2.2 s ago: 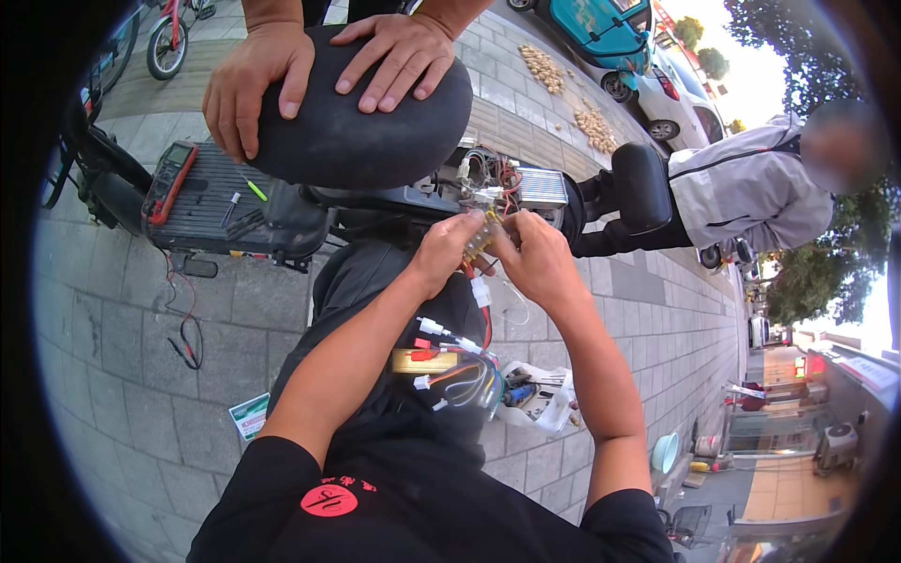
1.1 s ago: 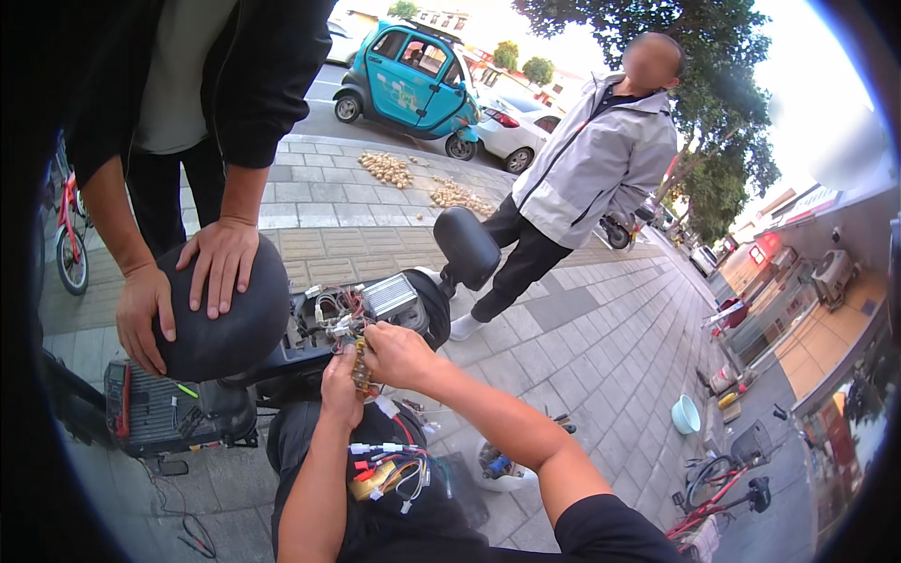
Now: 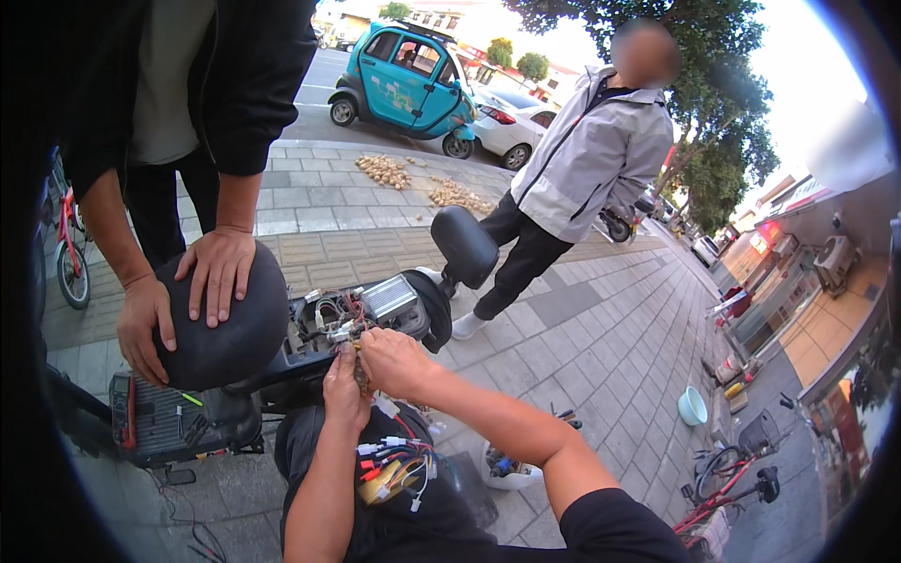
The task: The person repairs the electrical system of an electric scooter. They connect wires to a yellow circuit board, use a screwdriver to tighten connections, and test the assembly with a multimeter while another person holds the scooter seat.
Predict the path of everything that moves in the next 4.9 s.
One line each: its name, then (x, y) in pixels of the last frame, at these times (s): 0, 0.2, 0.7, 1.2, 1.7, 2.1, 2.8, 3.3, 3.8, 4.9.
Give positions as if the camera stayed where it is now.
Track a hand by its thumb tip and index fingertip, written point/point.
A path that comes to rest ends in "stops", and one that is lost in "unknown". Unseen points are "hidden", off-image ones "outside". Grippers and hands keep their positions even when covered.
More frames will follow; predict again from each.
small metal nut: hidden hidden hidden hidden hidden hidden hidden hidden (277, 274) (259, 269)
right hand: (368, 362)/(372, 351) (367, 368)/(370, 351) (369, 357)/(375, 349) (370, 356)/(381, 350) (364, 355)/(371, 343) (367, 352)/(378, 348) (367, 355)/(380, 348) (379, 361)/(381, 346) (283, 280)/(290, 269) (398, 348)/(388, 336)

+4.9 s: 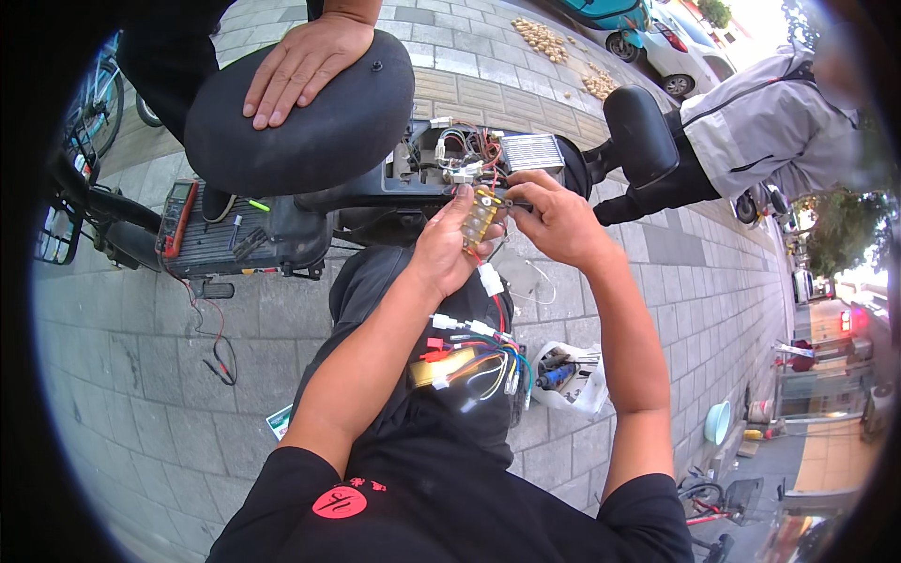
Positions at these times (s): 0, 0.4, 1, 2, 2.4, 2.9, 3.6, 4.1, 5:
right hand: (521, 214)/(515, 196) (511, 215)/(512, 200) (507, 215)/(512, 204) (503, 210)/(506, 198) (497, 213)/(496, 199) (499, 211)/(502, 192) (503, 207)/(502, 194) (507, 212)/(508, 199) (538, 217)/(542, 203)

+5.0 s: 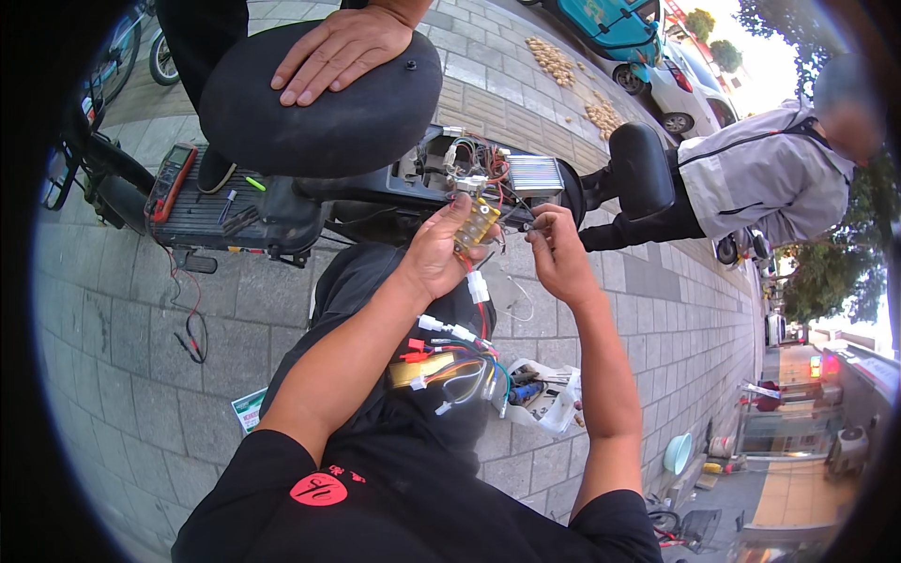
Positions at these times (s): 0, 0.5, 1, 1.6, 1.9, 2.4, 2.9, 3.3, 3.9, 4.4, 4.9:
right hand: (532, 236)/(537, 222) (518, 242)/(516, 224) (482, 266)/(483, 263) (506, 252)/(507, 247) (510, 254)/(510, 246) (502, 254)/(491, 254) (508, 259)/(509, 244) (516, 251)/(509, 257) (499, 252)/(502, 246) (504, 254)/(493, 251) (494, 249)/(485, 249)

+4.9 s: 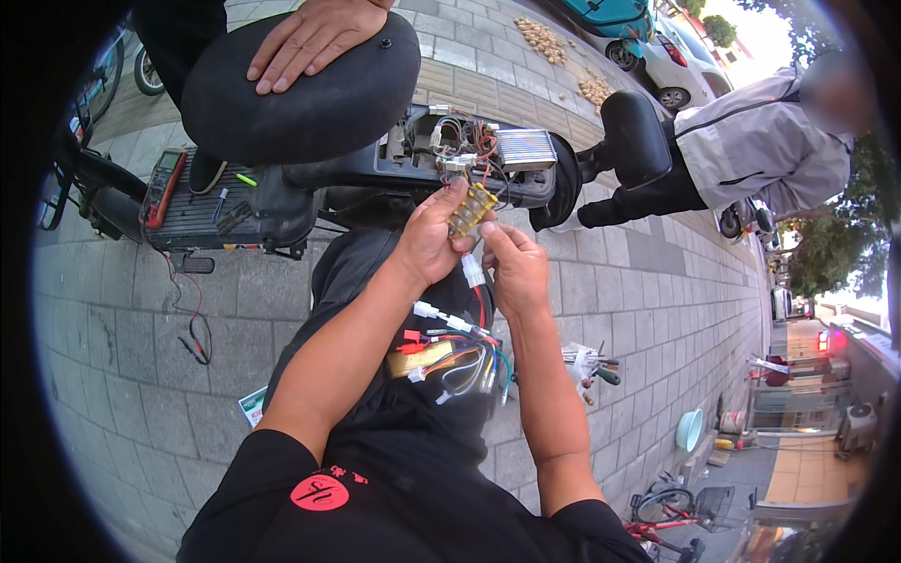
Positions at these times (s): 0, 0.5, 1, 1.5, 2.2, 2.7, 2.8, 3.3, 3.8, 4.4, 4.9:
gold controller with wire harness: (422, 359) (423, 358) (439, 336) (444, 326) stops
right hand: (487, 226)/(479, 227) (472, 254)/(472, 249) (488, 227)/(483, 228) (488, 223)/(483, 227) (494, 223)/(489, 227) (493, 219)/(495, 219) stops

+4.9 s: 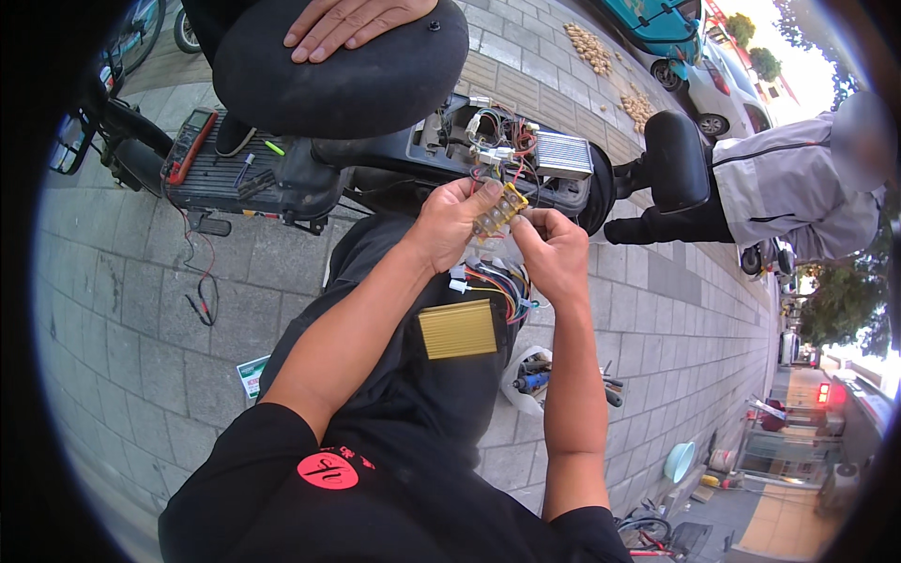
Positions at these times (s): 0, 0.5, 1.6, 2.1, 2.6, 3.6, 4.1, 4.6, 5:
left hand: (494, 183)/(505, 191) (495, 181)/(504, 191) (498, 186)/(504, 196) (497, 184)/(506, 191) (499, 189)/(503, 195) (503, 192)/(506, 196) (503, 193)/(505, 200) (503, 192)/(505, 197) (510, 197)/(505, 196)

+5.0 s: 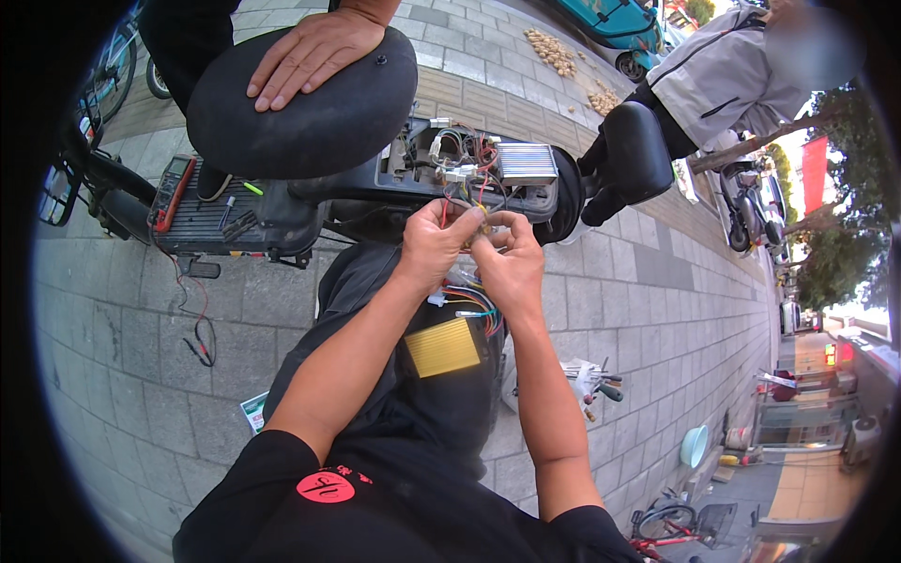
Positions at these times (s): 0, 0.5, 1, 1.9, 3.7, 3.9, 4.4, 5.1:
right hand: (478, 236)/(489, 223) (482, 232)/(486, 222) (488, 226)/(491, 222) (489, 228)/(490, 224) (478, 232)/(482, 240) (473, 235)/(474, 244) (479, 234)/(492, 227) (481, 232)/(488, 225)

